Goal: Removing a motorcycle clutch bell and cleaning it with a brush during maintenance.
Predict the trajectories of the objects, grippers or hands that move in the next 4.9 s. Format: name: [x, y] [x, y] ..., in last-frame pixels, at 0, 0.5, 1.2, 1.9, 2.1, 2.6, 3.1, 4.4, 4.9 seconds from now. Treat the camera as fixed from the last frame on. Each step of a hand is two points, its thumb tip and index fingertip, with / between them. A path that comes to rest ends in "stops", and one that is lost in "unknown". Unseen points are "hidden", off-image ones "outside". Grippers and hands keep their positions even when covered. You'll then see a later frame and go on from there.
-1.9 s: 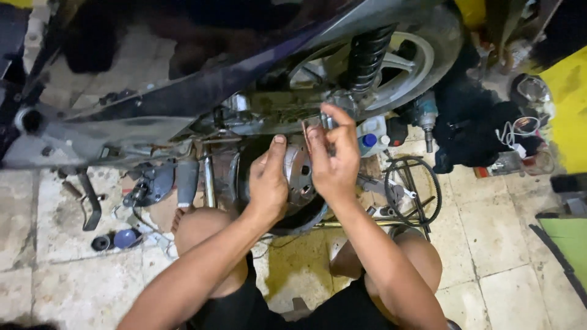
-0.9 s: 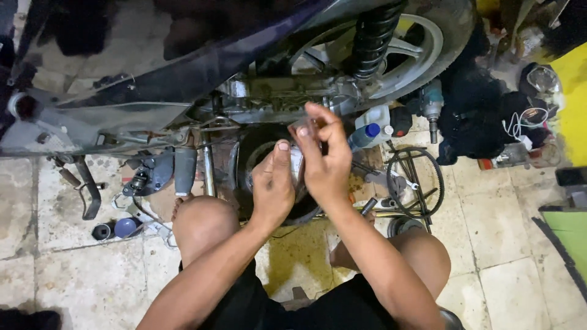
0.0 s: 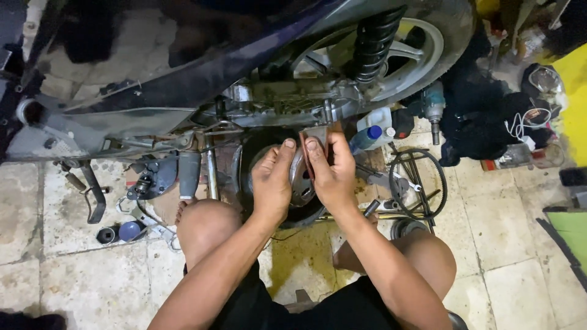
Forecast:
round rusty metal clutch bell: [301, 174] [299, 172] [293, 171] [292, 166] [297, 166] [296, 171] [292, 166] [296, 167] [299, 166]
folded reddish-brown sandpaper: [313, 143] [310, 147] [296, 152] [293, 163] [306, 142] [307, 134] [294, 160] [299, 146] [300, 157]
left hand: [291, 142]/[294, 162] [285, 138]/[291, 156] [278, 135]/[285, 149] [281, 137]/[289, 157] [292, 134]/[298, 156] [284, 132]/[294, 153] [281, 143]/[289, 170] [279, 144]/[291, 172] [281, 148]/[293, 177]
right hand: [306, 143]/[308, 147] [308, 139]/[315, 152] [291, 154]/[304, 172] [284, 171]/[294, 182] [279, 176]/[287, 183] [304, 130]/[309, 132] [286, 165]/[293, 173] [294, 148]/[299, 155] [292, 160]/[298, 167]

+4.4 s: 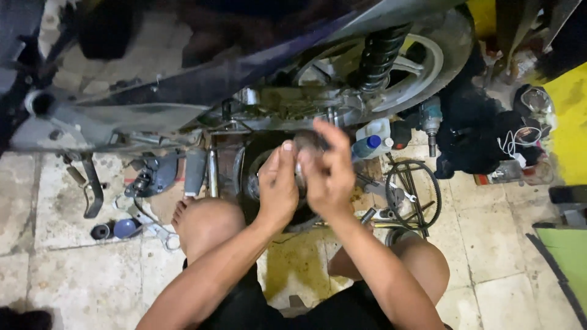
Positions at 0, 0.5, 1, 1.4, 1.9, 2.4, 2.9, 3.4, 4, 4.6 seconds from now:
folded reddish-brown sandpaper: [306, 148] [307, 157] [316, 134] [294, 166] [313, 138] [312, 151] [298, 165] [320, 133] stops
left hand: [286, 145]/[296, 172] [289, 149]/[298, 177] [289, 140]/[296, 166] [284, 141]/[291, 160] [293, 135]/[301, 150] [296, 135]/[303, 149] [292, 142]/[298, 157] [299, 141]/[303, 158] [296, 144]/[301, 166] [300, 140]/[306, 162]
right hand: [301, 149]/[306, 156] [299, 160]/[305, 167] [313, 135]/[326, 113] [283, 170]/[291, 173] [311, 138]/[319, 152] [307, 147]/[320, 163] [288, 170]/[298, 179] [317, 132]/[321, 147] stops

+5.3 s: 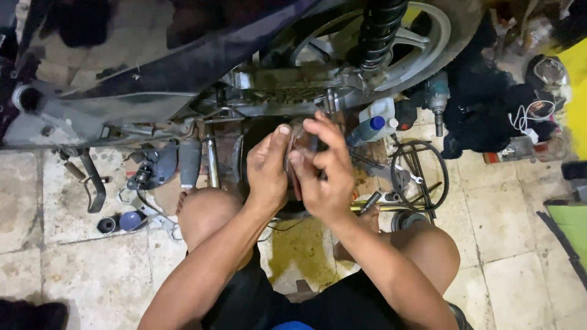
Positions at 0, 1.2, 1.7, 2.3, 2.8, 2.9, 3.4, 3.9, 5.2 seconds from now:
round rusty metal clutch bell: [299, 158] [307, 153] [313, 156] [298, 155] [301, 157] [298, 155] [304, 160] [299, 157] [296, 159]
folded reddish-brown sandpaper: [298, 160] [341, 142] [334, 115] [306, 143] [312, 130] [307, 138] [318, 126] [299, 147] [309, 126]
left hand: [286, 126]/[294, 150] [281, 128]/[289, 144] [295, 118]/[308, 132] [281, 127]/[297, 130] [284, 125]/[297, 149] [288, 127]/[298, 155] [293, 123]/[302, 155] [285, 130]/[298, 158] [284, 118]/[297, 151]
right hand: [290, 148]/[300, 163] [345, 123]/[339, 111] [329, 104]/[330, 122] [307, 138]/[313, 142] [313, 119]/[324, 131] [302, 134]/[310, 145] [321, 118]/[330, 129] [296, 146]/[305, 156] [311, 120]/[319, 134]

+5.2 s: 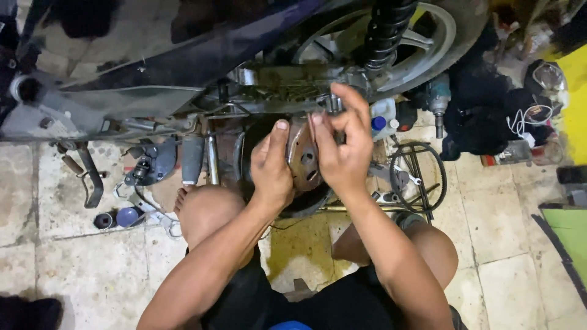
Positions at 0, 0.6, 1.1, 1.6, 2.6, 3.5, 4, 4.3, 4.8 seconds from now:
folded reddish-brown sandpaper: [315, 124] [319, 114] [295, 141] [299, 144] [300, 147] [302, 141] [307, 140] [309, 140] [316, 111]
left hand: [291, 114]/[303, 148] [286, 120]/[298, 123] [285, 120]/[297, 134] [282, 122]/[294, 140] [284, 122]/[298, 129] [289, 117]/[298, 137] [286, 124]/[294, 147] [285, 125]/[292, 145] [283, 115]/[299, 135]
right hand: [317, 117]/[325, 132] [320, 108]/[331, 122] [289, 141]/[298, 151] [293, 139]/[300, 153] [292, 144]/[300, 153] [296, 139]/[305, 151] [300, 129]/[304, 139] [302, 127]/[304, 138] [317, 106]/[322, 118]

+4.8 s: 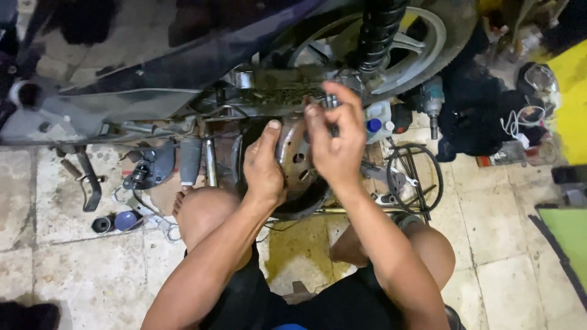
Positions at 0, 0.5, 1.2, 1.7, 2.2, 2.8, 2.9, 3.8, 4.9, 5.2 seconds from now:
round rusty metal clutch bell: [294, 159] [288, 157] [296, 160] [305, 150] [320, 158] [310, 155] [310, 155] [297, 154] stops
folded reddish-brown sandpaper: [311, 111] [286, 150] [304, 126] [339, 127] [339, 122] [311, 156] [311, 153] [301, 149] [292, 153] [293, 151]
left hand: [279, 116]/[295, 135] [275, 126]/[284, 147] [280, 125]/[292, 150] [277, 121]/[290, 144] [294, 130]/[302, 137] [286, 126]/[299, 132] [285, 126]/[299, 134] [279, 123]/[292, 130] [278, 128]/[292, 140] [275, 126]/[289, 144]
right hand: [312, 107]/[317, 118] [277, 151]/[284, 155] [301, 118]/[307, 129] [342, 105]/[342, 121] [336, 117]/[345, 121] [314, 150]/[316, 140] [317, 139]/[319, 135] [301, 136]/[307, 145] [292, 153]/[293, 158] [291, 154]/[295, 160]

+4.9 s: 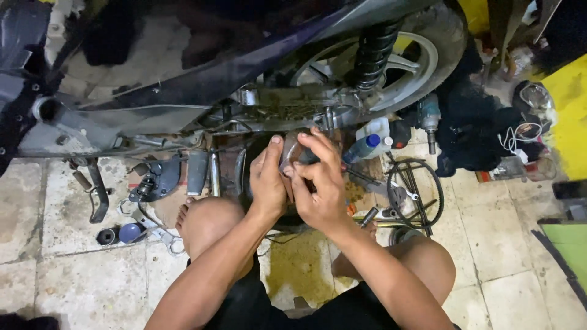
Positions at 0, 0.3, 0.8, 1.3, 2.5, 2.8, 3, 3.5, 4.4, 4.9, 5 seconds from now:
round rusty metal clutch bell: [293, 168] [294, 167] [304, 153] [302, 160] [301, 168] [299, 169] [297, 167] [290, 169] [300, 169] [306, 166] [308, 167]
folded reddish-brown sandpaper: [291, 165] [292, 163] [313, 139] [314, 128] [318, 135] [313, 140] [310, 142] [292, 161] [307, 149] [309, 151] [320, 140]
left hand: [278, 143]/[291, 154] [275, 141]/[288, 157] [289, 122]/[297, 147] [284, 128]/[299, 154] [282, 140]/[295, 161] [283, 139]/[296, 163] [280, 140]/[298, 158] [271, 141]/[287, 170] [287, 142]/[297, 175] [290, 148]/[302, 184] [296, 150]/[302, 183]
right hand: [290, 165]/[291, 170] [290, 166]/[293, 172] [315, 136]/[317, 146] [322, 124]/[322, 131] [320, 127]/[319, 139] [316, 132]/[314, 146] [312, 129]/[311, 141] [290, 158]/[293, 167] [307, 142]/[310, 156] [304, 149]/[307, 163] [328, 125]/[329, 137]

